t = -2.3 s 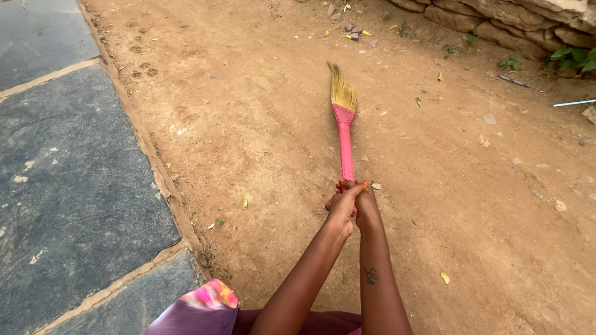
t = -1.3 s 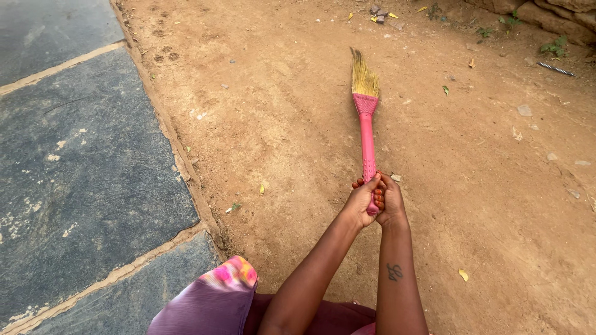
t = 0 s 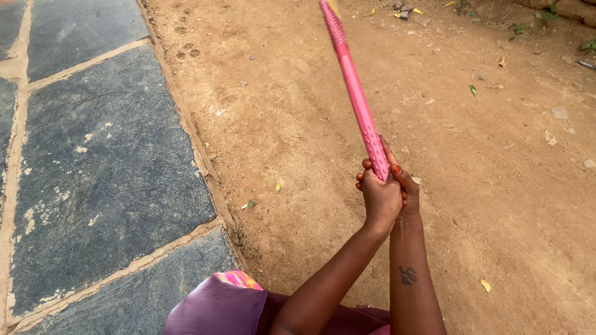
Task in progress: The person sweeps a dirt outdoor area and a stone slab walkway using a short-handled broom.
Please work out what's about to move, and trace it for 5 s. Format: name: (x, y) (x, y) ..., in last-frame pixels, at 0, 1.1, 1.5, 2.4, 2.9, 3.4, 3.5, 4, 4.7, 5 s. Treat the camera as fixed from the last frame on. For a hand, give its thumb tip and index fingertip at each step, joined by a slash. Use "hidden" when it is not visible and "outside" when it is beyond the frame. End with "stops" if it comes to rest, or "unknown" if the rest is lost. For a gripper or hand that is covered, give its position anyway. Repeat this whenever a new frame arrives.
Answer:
pink-handled straw broom: (353, 84) (440, 129) (438, 103) (419, 126) (414, 94) (398, 86) (405, 83) (390, 114) (338, 129) (301, 66)
left hand: (397, 170)/(393, 165) (400, 181)/(397, 192) (404, 176)/(400, 185) (399, 169)/(401, 180) (399, 175)/(398, 172) (403, 168)/(404, 174) (405, 167)/(404, 170) (399, 178)/(399, 183) (371, 175)/(375, 177) (334, 122)/(339, 140)
right hand: (393, 170)/(378, 141) (399, 174)/(419, 160) (398, 171)/(419, 151) (389, 169)/(410, 155) (394, 168)/(405, 142) (401, 167)/(399, 140) (401, 166)/(402, 137) (388, 173)/(390, 152) (355, 168)/(349, 157) (304, 113)/(305, 120)

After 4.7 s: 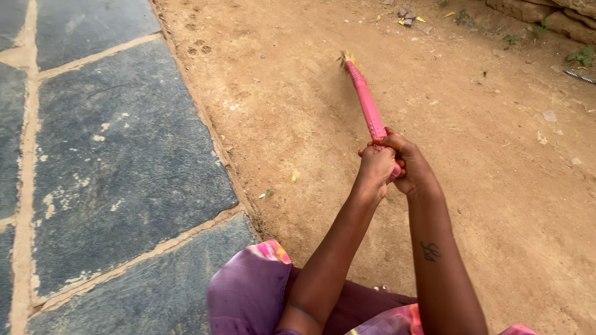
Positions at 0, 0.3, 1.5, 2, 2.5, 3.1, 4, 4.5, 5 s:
pink-handled straw broom: (367, 102) (345, 35) (205, 56) (230, 65) (218, 71) (223, 59) (209, 59) (241, 71) (210, 71)
left hand: (395, 146)/(399, 148) (371, 90)/(375, 107) (251, 121)/(248, 119) (253, 117)/(252, 114) (251, 118)/(250, 116) (253, 119)/(251, 115) (249, 109)/(250, 110) (266, 120)/(266, 118) (255, 117)/(256, 118)
right hand: (383, 138)/(375, 129) (345, 80)/(341, 89) (232, 123)/(238, 98) (237, 112)/(247, 94) (236, 117)/(245, 101) (235, 114)/(246, 92) (232, 110)/(242, 105) (252, 117)/(255, 119) (238, 117)/(241, 119)

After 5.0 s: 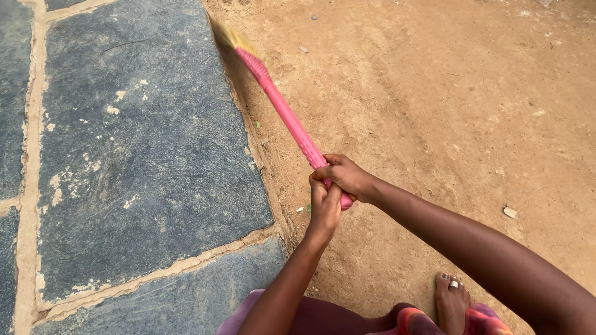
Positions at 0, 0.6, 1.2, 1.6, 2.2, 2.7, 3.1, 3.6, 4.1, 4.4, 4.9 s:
pink-handled straw broom: (280, 104) (277, 96) (273, 90) (287, 98) (303, 102) (314, 109) (339, 94) (336, 111) (308, 104) (330, 105) (288, 105)
left hand: (337, 176)/(334, 172) (322, 166)/(319, 165) (319, 166)/(316, 162) (321, 167)/(319, 162) (338, 179)/(332, 167) (359, 187)/(354, 179) (366, 194)/(360, 179) (363, 192)/(359, 184) (354, 187)/(344, 174) (345, 184)/(345, 178) (334, 176)/(327, 171)
right hand: (314, 175)/(314, 170) (301, 166)/(300, 163) (297, 164)/(295, 156) (299, 162)/(298, 153) (317, 168)/(317, 155) (336, 177)/(337, 159) (347, 179)/(354, 155) (345, 179)/(345, 163) (334, 176)/(339, 156) (329, 171)/(334, 154) (313, 169)/(317, 149)

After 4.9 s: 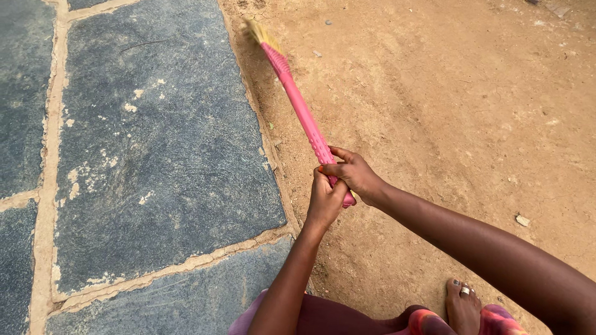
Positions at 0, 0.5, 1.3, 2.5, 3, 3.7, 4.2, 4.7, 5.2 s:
pink-handled straw broom: (299, 105) (333, 98) (328, 96) (282, 96) (306, 86) (305, 95) (291, 100) (280, 93) (303, 94)
left hand: (344, 177)/(336, 171) (345, 180)/(343, 172) (346, 183)/(341, 173) (330, 168)/(323, 163) (328, 170)/(325, 160) (330, 173)/(325, 165) (330, 173)/(324, 167) (326, 170)/(319, 163) (326, 171)/(323, 160)
right hand: (323, 169)/(326, 150) (328, 169)/(340, 148) (329, 173)/(339, 148) (309, 164)/(315, 142) (311, 160)/(321, 134) (313, 163)/(322, 139) (313, 163)/(317, 144) (307, 161)/(311, 137) (312, 159)/(320, 136)

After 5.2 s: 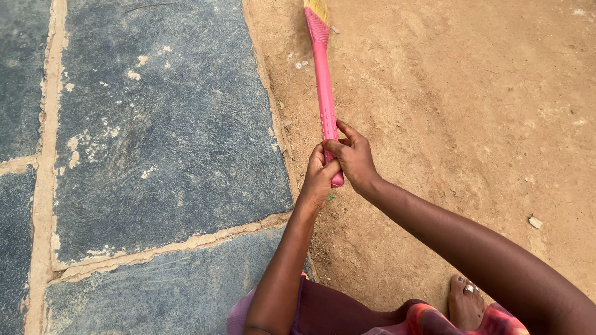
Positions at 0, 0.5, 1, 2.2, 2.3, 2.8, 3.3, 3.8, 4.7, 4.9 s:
pink-handled straw broom: (323, 74) (306, 80) (312, 67) (310, 78) (322, 75) (300, 71) (343, 69) (331, 78) (401, 90) (407, 72)
left hand: (341, 157)/(338, 145) (344, 158)/(339, 150) (343, 157)/(338, 147) (347, 163)/(338, 155) (347, 162)/(342, 152) (344, 159)/(334, 149) (353, 164)/(349, 150) (368, 159)/(360, 152) (400, 179)/(402, 163) (399, 179)/(400, 159)
right hand: (327, 144)/(337, 120) (327, 148)/(331, 127) (319, 149)/(321, 137) (325, 151)/(322, 148) (328, 151)/(324, 149) (323, 148)/(318, 140) (339, 148)/(335, 147) (349, 149)/(344, 145) (389, 165)/(403, 144) (387, 162)/(405, 135)

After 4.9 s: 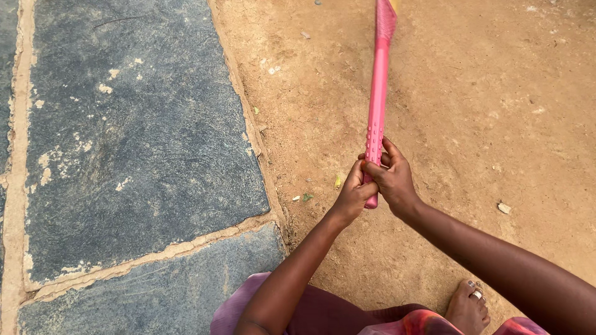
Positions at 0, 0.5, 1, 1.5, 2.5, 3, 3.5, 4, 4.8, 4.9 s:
pink-handled straw broom: (380, 74) (326, 79) (333, 56) (362, 53) (345, 33) (286, 51) (290, 38) (370, 27) (428, 33) (423, 31)
left hand: (378, 181)/(378, 161) (356, 167)/(349, 152) (354, 170)/(343, 142) (358, 182)/(343, 148) (339, 160)/(330, 138) (316, 155)/(307, 135) (327, 157)/(322, 136) (329, 158)/(324, 138) (330, 164)/(325, 142) (330, 167)/(326, 146)
right hand: (365, 165)/(382, 137) (333, 151)/(333, 147) (330, 145)/(334, 133) (361, 118)/(374, 103) (341, 100)/(358, 80) (304, 102)/(313, 85) (308, 92)/(319, 74) (361, 77)/(372, 66) (421, 76)/(433, 62) (420, 75)/(431, 58)

